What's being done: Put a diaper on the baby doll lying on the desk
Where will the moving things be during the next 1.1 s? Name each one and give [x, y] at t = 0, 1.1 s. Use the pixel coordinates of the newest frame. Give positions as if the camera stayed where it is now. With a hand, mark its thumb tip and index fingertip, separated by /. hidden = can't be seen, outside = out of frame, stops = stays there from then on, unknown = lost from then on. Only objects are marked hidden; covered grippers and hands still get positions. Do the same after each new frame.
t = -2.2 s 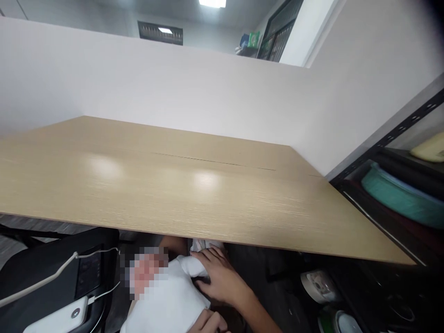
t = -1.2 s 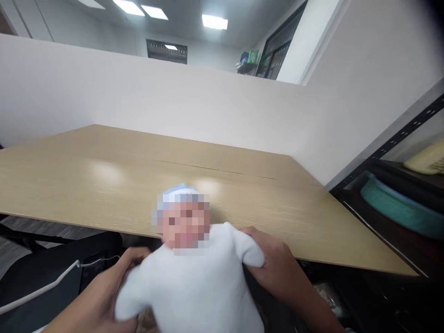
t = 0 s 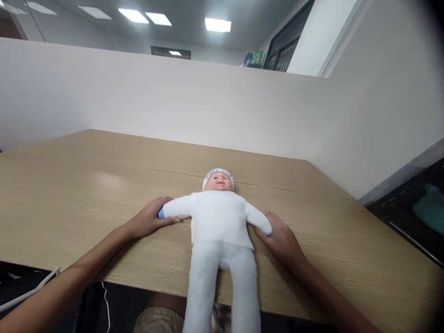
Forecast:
baby doll in white outfit: [222, 239] [215, 175]
left hand: [178, 219]/[178, 206] [184, 172]/[183, 162]
right hand: [257, 224]/[257, 221] [245, 181]/[248, 172]

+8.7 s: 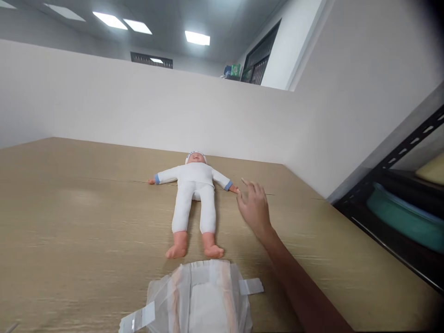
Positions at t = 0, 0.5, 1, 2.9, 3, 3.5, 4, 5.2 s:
baby doll in white outfit: [195, 183] [195, 183] [195, 183] [191, 171] [190, 170] [187, 170] [193, 175] [186, 180]
white disposable diaper: [200, 305] [196, 310] [191, 313] [192, 233] [192, 231] [192, 217] stops
right hand: [241, 192]/[242, 181] [177, 330]/[184, 278] [167, 327]/[173, 275] [179, 199]/[183, 186] unknown

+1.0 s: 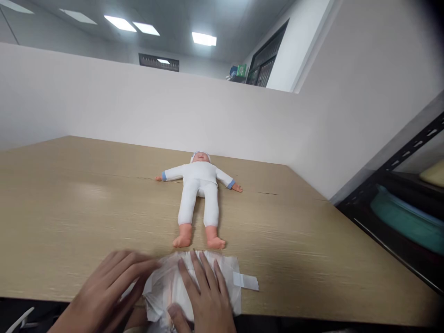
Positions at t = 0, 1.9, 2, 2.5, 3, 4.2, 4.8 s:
baby doll in white outfit: [200, 180] [197, 169] [195, 168] [193, 168] [198, 172] [192, 176] [192, 176]
white disposable diaper: [194, 296] [196, 227] [196, 226] [195, 213] [194, 214] [195, 214] [195, 219]
left hand: [143, 275]/[156, 263] [204, 182]/[214, 171] [203, 181]/[214, 171] [203, 183]/[214, 172] [204, 207]/[215, 194] [179, 224]/[183, 216] [173, 217]/[175, 221]
right hand: [173, 307]/[179, 261] [184, 195]/[188, 183] unknown

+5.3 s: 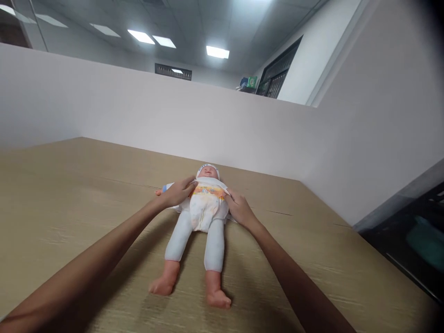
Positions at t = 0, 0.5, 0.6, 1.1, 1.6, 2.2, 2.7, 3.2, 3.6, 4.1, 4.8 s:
white disposable diaper: [205, 208] [205, 214] [205, 220] [206, 227] [204, 231] [205, 232] [204, 231] [205, 231] [205, 227] [201, 225] [199, 227]
left hand: [198, 183]/[192, 190] [202, 187]/[196, 196] [202, 190]/[195, 200] [217, 196]/[214, 197] [229, 222]/[229, 209] [231, 229]/[227, 205] [229, 227]/[229, 200] [229, 226]/[229, 199] [198, 205]/[204, 198] [187, 204]/[188, 203] [179, 203]/[176, 202]
right hand: [223, 192]/[219, 198] [217, 195]/[212, 200] [220, 200]/[215, 206] [237, 231]/[238, 231] [235, 234]/[247, 245] [236, 214]/[240, 226] [219, 202]/[225, 214] [228, 228]/[219, 210] [230, 227]/[221, 211] [213, 207]/[207, 191] [193, 205]/[180, 210]

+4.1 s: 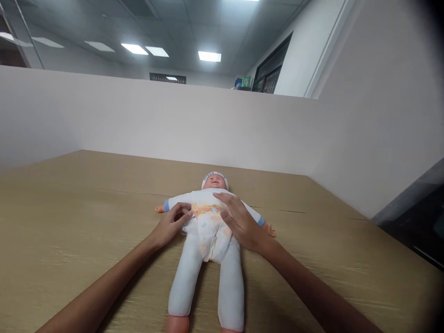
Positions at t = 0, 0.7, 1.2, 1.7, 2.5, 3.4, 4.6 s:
left hand: [193, 211]/[193, 209] [185, 210]/[182, 210] [181, 217]/[169, 225] unknown
right hand: [221, 212]/[214, 195] [200, 211]/[187, 218] [196, 219]/[188, 227] [207, 197]/[201, 200] [199, 203]/[207, 213] [209, 209]/[216, 209] [221, 266]/[222, 270]

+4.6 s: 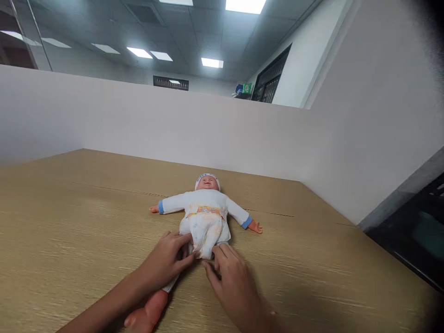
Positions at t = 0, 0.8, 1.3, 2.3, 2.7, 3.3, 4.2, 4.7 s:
left hand: [201, 252]/[188, 257] [196, 252]/[188, 249] [195, 249]/[188, 240] [197, 232]/[200, 229] [201, 237]/[204, 231] [194, 235]/[193, 229] [202, 236]/[204, 234] [194, 221]/[189, 235]
right hand: [210, 261]/[210, 265] [212, 263]/[214, 252] [212, 255]/[219, 254] [211, 246]/[211, 247] [210, 244]/[208, 242] [211, 245]/[208, 241] [212, 243]/[209, 240] [212, 238]/[211, 232]

